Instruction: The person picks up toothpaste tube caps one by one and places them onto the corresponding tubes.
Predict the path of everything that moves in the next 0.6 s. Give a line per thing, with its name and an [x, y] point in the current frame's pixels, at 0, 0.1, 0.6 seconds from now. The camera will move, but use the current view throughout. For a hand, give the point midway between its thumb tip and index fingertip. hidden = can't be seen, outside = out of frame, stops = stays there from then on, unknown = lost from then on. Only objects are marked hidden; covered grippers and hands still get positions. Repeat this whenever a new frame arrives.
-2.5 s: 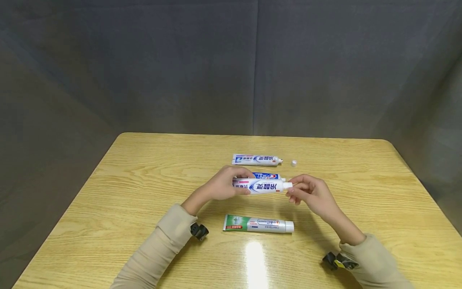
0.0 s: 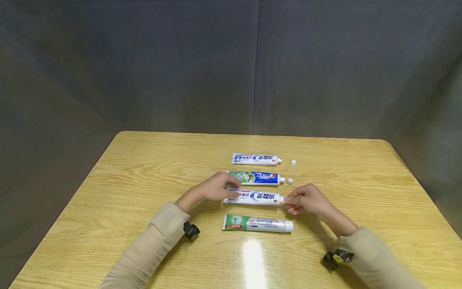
left hand: [241, 188] [241, 187] [238, 179]

